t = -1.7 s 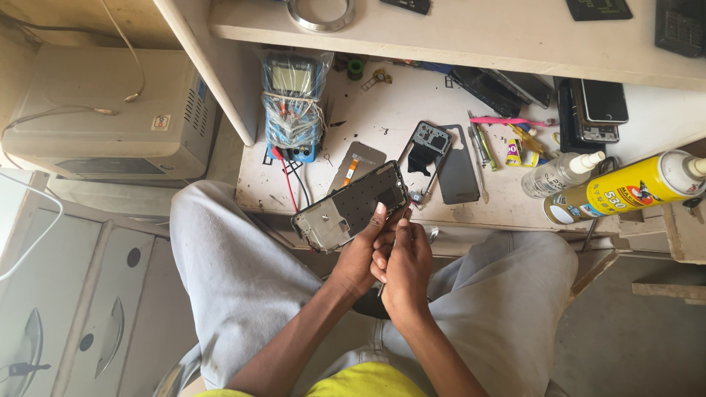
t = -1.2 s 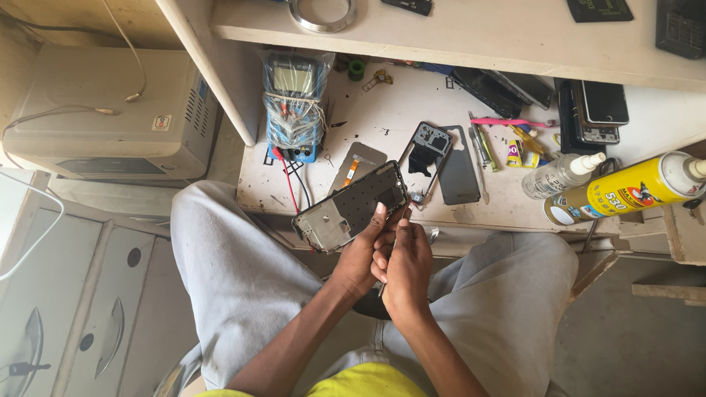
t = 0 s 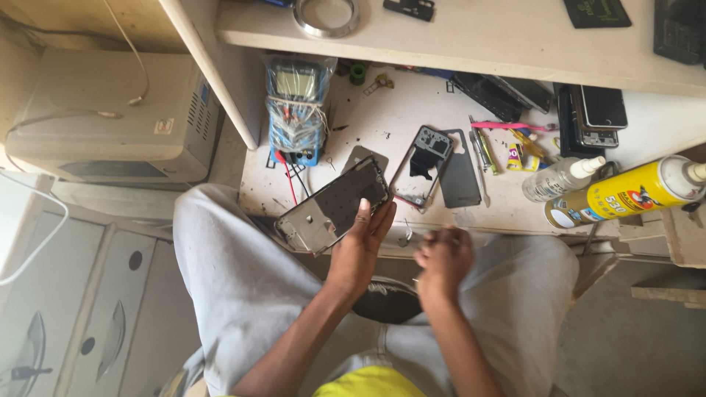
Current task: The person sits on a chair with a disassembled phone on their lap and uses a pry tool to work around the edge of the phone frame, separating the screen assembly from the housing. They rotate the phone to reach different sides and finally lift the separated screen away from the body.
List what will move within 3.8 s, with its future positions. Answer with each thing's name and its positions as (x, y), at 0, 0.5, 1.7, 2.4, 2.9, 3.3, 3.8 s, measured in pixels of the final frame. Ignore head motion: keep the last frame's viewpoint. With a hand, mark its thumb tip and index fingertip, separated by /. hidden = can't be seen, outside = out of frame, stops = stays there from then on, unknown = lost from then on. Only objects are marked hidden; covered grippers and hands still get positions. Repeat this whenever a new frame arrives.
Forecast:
grey perforated phone frame: (333, 206) (352, 205) (398, 234) (349, 198) (344, 196) (343, 198) (347, 202)
metal tweezers: (431, 256) (427, 224) (429, 236) (438, 232) (417, 246) (415, 250) (416, 253)
left hand: (361, 205)/(380, 196) (379, 208)/(396, 201) (413, 233)/(419, 211) (379, 205)/(389, 196) (372, 202)/(388, 195) (373, 204)/(389, 195) (377, 207)/(391, 200)
right hand: (443, 223)/(442, 226) (422, 213)/(419, 216) (422, 219)/(419, 229) (440, 206)/(432, 214) (418, 223)/(402, 234) stops

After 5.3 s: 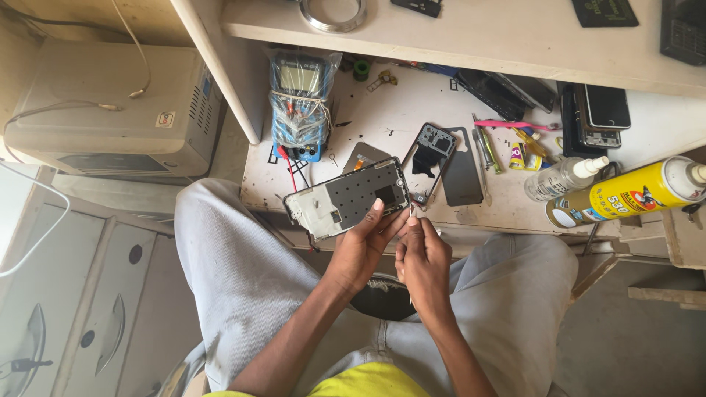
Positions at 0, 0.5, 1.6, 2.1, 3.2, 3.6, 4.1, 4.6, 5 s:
grey perforated phone frame: (346, 198) (344, 199) (349, 207) (360, 215) (376, 221) (380, 226) (358, 211) (372, 221) (366, 215)
metal tweezers: (411, 249) (410, 249) (402, 248) (435, 246) (428, 228) (433, 229) (439, 227) (438, 228) (447, 230)
left hand: (375, 204)/(388, 198) (374, 205)/(391, 201) (380, 212)/(389, 208) (389, 219)/(394, 213) (400, 229)/(397, 222) (407, 233)/(406, 224) (390, 218)/(397, 208) (402, 230)/(401, 223) (399, 226)/(402, 216)
right hand: (412, 219)/(400, 236) (407, 222)/(397, 238) (407, 227)/(395, 233) (440, 218)/(427, 229) (414, 222)/(424, 221) (418, 222)/(427, 227) (423, 220)/(421, 218) (422, 219)/(428, 223) (439, 220)/(434, 221)

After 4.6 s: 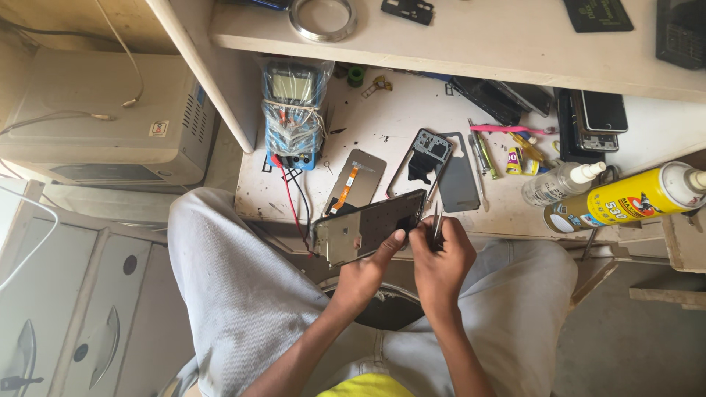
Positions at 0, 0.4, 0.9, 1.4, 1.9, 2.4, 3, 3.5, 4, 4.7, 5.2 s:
grey perforated phone frame: (368, 228) (363, 221) (348, 203) (351, 207) (351, 207) (351, 208) (351, 206) (353, 208) (353, 208) (355, 208) (333, 206)
metal tweezers: (436, 234) (445, 236) (420, 234) (421, 236) (418, 235) (414, 235) (418, 228) (416, 231) (417, 232) (428, 222) (423, 224)
left hand: (399, 237)/(398, 229) (395, 232)/(399, 222) (378, 214)/(384, 210) (378, 221)/(388, 214) (380, 223)/(390, 215) (378, 221)/(386, 214) (378, 220)/(386, 213) (381, 221)/(387, 213) (381, 221)/(388, 213) (382, 222)/(393, 220) (364, 215)/(370, 208)
right hand: (420, 226)/(425, 229) (436, 225)/(431, 226) (412, 234)/(415, 219) (413, 228)/(417, 208) (414, 227)/(419, 209) (410, 223)/(411, 209) (412, 218)/(415, 206) (409, 219)/(411, 209) (411, 220)/(413, 216) (424, 215)/(422, 215) (417, 215)/(418, 214)

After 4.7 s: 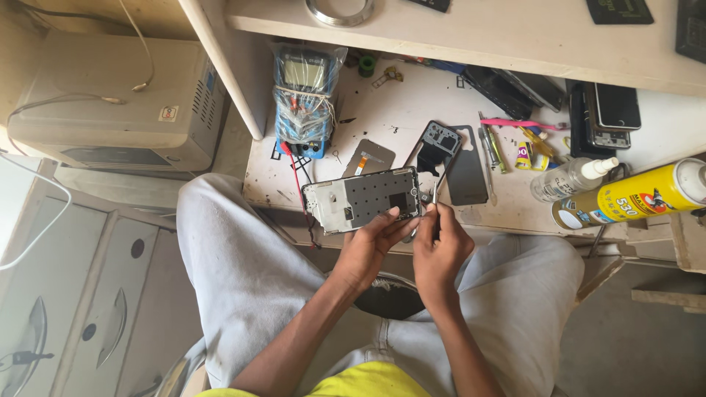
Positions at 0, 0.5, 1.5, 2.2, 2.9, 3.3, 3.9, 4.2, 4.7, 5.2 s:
grey perforated phone frame: (361, 200) (339, 197) (286, 187) (310, 184) (341, 191) (337, 190) (340, 190) (343, 192) (348, 195) (352, 196)
metal tweezers: (434, 215) (429, 217) (408, 225) (413, 223) (411, 218) (409, 219) (408, 218) (410, 219) (413, 221) (425, 217)
left hand: (388, 214)/(398, 213) (370, 207)/(375, 200) (315, 185)/(323, 186) (342, 192)/(349, 185) (372, 202)/(380, 195) (369, 200)/(376, 192) (371, 201)/(380, 193) (373, 203)/(383, 196) (377, 208)/(388, 203) (381, 209)/(392, 203)
right hand: (431, 208)/(428, 208) (423, 208)/(424, 207) (396, 221)/(402, 225) (400, 213)/(400, 221) (403, 205)/(405, 195) (401, 206)/(404, 192) (399, 206)/(399, 190) (401, 207)/(399, 194) (404, 209)/(405, 203) (414, 200)/(414, 203)

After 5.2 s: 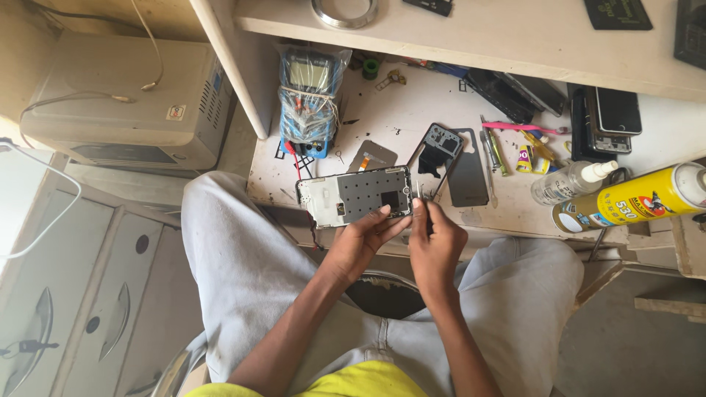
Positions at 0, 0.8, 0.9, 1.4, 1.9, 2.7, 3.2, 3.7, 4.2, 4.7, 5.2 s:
right hand: (416, 202)/(415, 205) (409, 215)/(408, 198) (409, 214)/(408, 197) (411, 219)/(413, 199) (411, 220)/(414, 200) (408, 217)/(409, 197) (409, 216)/(411, 196) (408, 216)/(408, 200) (416, 210)/(417, 203) (408, 215)/(407, 200) (411, 215)/(410, 210)

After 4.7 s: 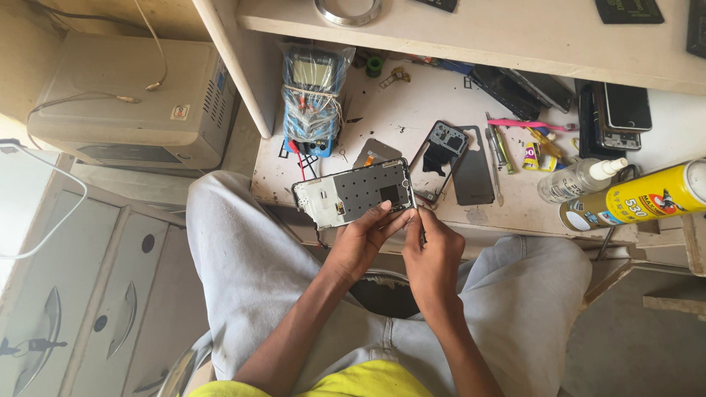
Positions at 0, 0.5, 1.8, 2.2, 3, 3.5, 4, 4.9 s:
left hand: (383, 204)/(392, 199) (385, 211)/(394, 207) (385, 208)/(392, 205) (384, 205)/(391, 198) (384, 208)/(391, 203) (380, 213)/(389, 209) (382, 217)/(390, 211) (381, 219)/(389, 214)

